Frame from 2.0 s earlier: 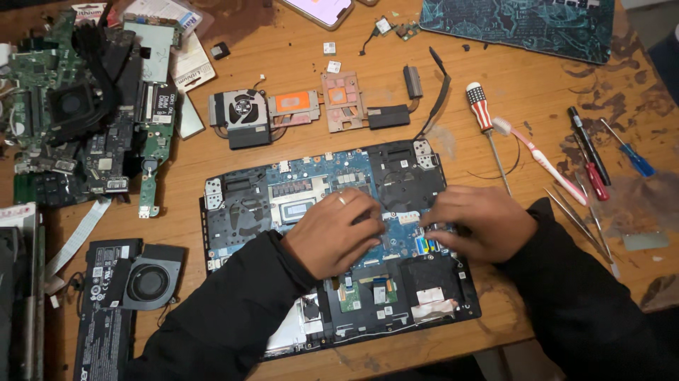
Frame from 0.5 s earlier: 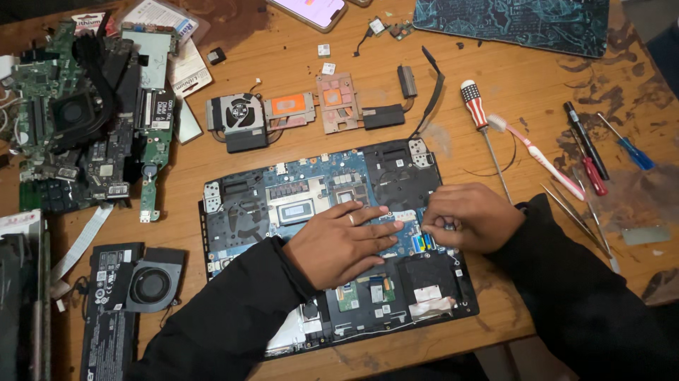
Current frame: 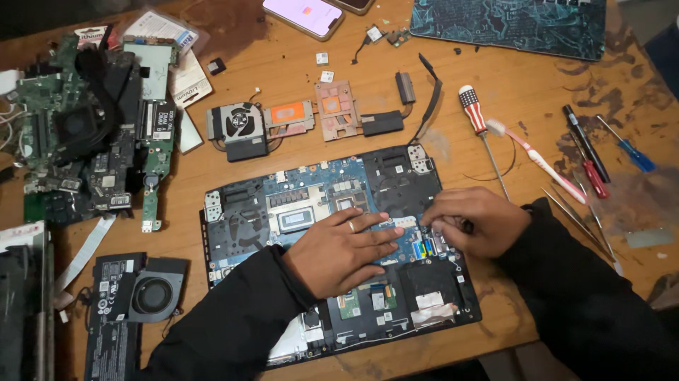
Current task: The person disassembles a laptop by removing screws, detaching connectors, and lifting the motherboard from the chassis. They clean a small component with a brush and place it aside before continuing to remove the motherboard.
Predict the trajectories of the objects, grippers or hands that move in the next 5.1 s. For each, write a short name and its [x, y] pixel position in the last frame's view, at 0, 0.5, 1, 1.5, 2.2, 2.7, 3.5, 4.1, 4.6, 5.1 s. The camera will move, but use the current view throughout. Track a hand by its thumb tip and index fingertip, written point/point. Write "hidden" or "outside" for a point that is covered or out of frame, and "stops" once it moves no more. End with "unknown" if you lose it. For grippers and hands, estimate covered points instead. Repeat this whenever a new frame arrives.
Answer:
thin antenna wire: hidden hidden hidden hidden [220, 301] [220, 301] [226, 297] [235, 299] stops
left hand: [376, 275]/[390, 249] [377, 274]/[390, 250] [377, 276]/[390, 251] [347, 268]/[357, 236] [179, 293]/[173, 280] [205, 281]/[203, 275] [206, 282]/[201, 278] [214, 286]/[210, 284] [216, 282]/[210, 283] [214, 288]/[212, 288]
right hand: [438, 227]/[426, 223] [442, 242]/[422, 235] [433, 252]/[424, 235] [435, 236]/[427, 226] [418, 238]/[418, 227] [415, 236]/[409, 227] [416, 238]/[413, 231] stops

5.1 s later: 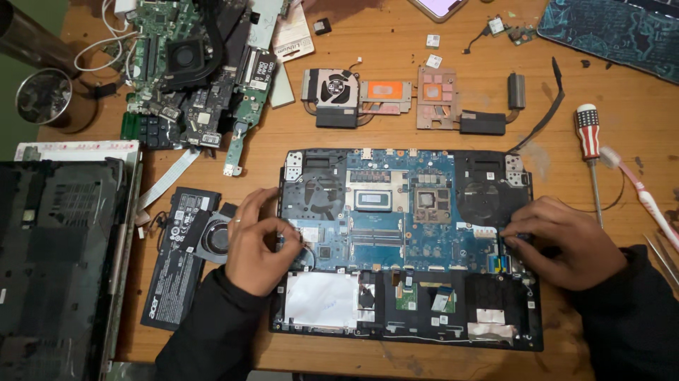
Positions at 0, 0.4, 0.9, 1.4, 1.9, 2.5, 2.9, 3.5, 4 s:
thin antenna wire: [311, 254] [307, 256] [320, 284] [325, 322] hidden hidden hidden hidden hidden
left hand: [292, 239]/[290, 239] [292, 241]/[290, 240] [312, 280]/[308, 272] [320, 332]/[332, 309] [329, 306]/[326, 287] [346, 264]/[333, 206] [341, 273]/[332, 211] stops
right hand: [510, 246]/[506, 233] [509, 245]/[508, 234] [510, 244]/[508, 234] [513, 243]/[509, 233] [515, 244]/[510, 234] [497, 275]/[496, 215] [493, 275]/[492, 220] [489, 268]/[493, 219] [490, 268]/[495, 219]

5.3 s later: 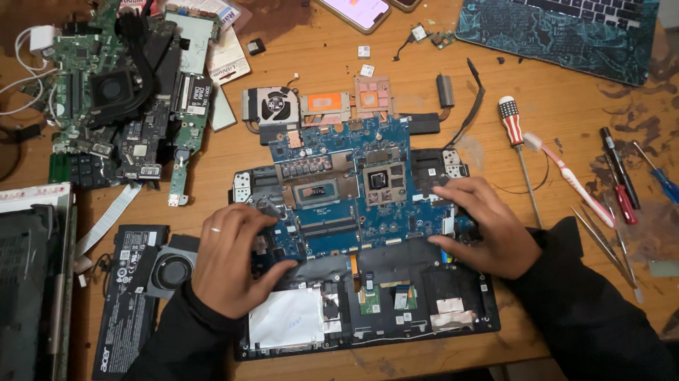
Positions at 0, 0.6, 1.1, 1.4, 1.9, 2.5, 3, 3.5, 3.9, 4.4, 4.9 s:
right hand: [433, 245]/[436, 189] [433, 248]/[433, 192] [424, 251]/[424, 198] [399, 220]/[396, 173] [400, 217]/[392, 173] [398, 211]/[389, 176] [398, 206]/[389, 173] [398, 204]/[390, 173] [391, 214]/[388, 174] [392, 208]/[388, 184] [377, 216]/[377, 183]

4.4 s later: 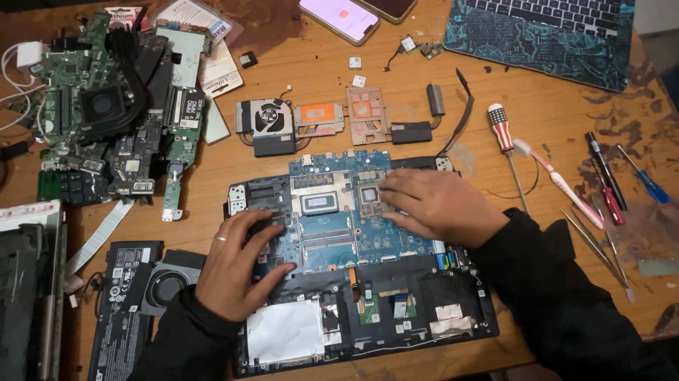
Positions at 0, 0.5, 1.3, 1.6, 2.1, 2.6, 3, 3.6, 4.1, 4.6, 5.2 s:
small metal shield plate with cutouts: [373, 200] [374, 201] [369, 196] [372, 179] [392, 194] [378, 235] [370, 245] [367, 250] [367, 259] [366, 273] [363, 249]
left hand: [289, 266]/[277, 226] [288, 269]/[278, 231] [286, 271]/[276, 235] [287, 271]/[277, 235] [282, 263]/[272, 232] [357, 271]/[341, 220] [346, 258]/[344, 238] [342, 255]/[336, 239] [332, 262]/[334, 256] [331, 268]/[334, 265] [333, 255]/[333, 235]
right hand: [389, 216]/[384, 193] [375, 224]/[373, 191] [366, 214]/[370, 203] [376, 193]/[378, 182] [410, 177]/[401, 179] [400, 217]/[388, 224] [392, 228]/[382, 230] [390, 237]/[381, 239] [384, 280]/[370, 252] [387, 289]/[368, 263] [377, 277]/[373, 222]

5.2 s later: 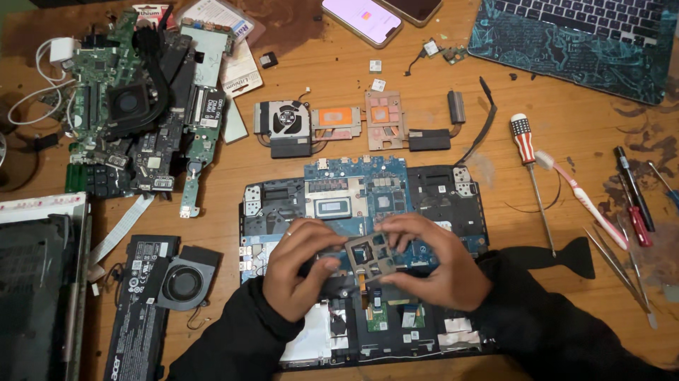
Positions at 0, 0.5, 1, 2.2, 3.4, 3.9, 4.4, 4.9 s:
small metal shield plate with cutouts: [371, 257] [369, 258] [378, 256] [366, 256] [373, 302] [367, 281] [365, 258] [364, 266]
left hand: [341, 261]/[342, 241] [338, 253]/[344, 242] [350, 266]/[349, 254] [342, 271]/[340, 264] [348, 289]/[351, 281] [338, 266]/[345, 253] [334, 252]/[339, 238] [337, 256]/[338, 243]
right hand: [385, 286]/[383, 230] [386, 275]/[380, 246] [398, 249]/[397, 265] [397, 256]/[393, 258] [399, 335]/[366, 286] [390, 308]/[373, 254] [383, 288]/[377, 238] [386, 296]/[381, 250]

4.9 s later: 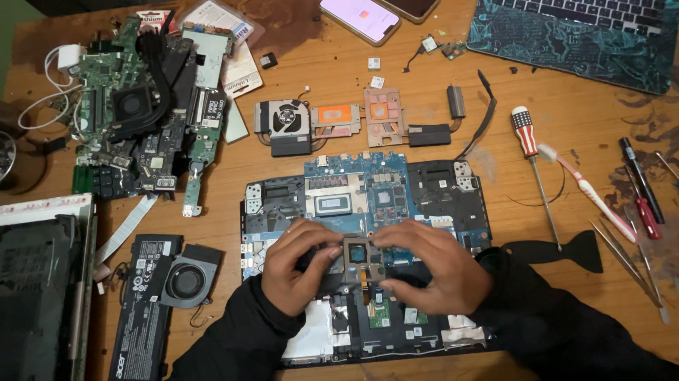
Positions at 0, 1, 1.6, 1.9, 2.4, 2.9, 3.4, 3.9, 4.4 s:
small metal shield plate with cutouts: [363, 260] [369, 254] [366, 262] [374, 268] [371, 282] [472, 140] [410, 195] [426, 177] [463, 178]
left hand: [337, 251]/[337, 238] [345, 263]/[344, 239] [339, 260]/[339, 251] [336, 264]/[340, 259] [341, 269]/[343, 264] [318, 252]/[313, 242] [312, 247]/[306, 238] [316, 245]/[311, 235] [327, 247]/[321, 230]
right hand: [385, 289]/[380, 244] [400, 259]/[398, 274] [396, 269]/[399, 266] [397, 280]/[381, 247] [397, 301]/[369, 256] [503, 165]/[464, 151] [426, 214]/[427, 173] [436, 198]/[442, 159] [482, 198]/[488, 152]

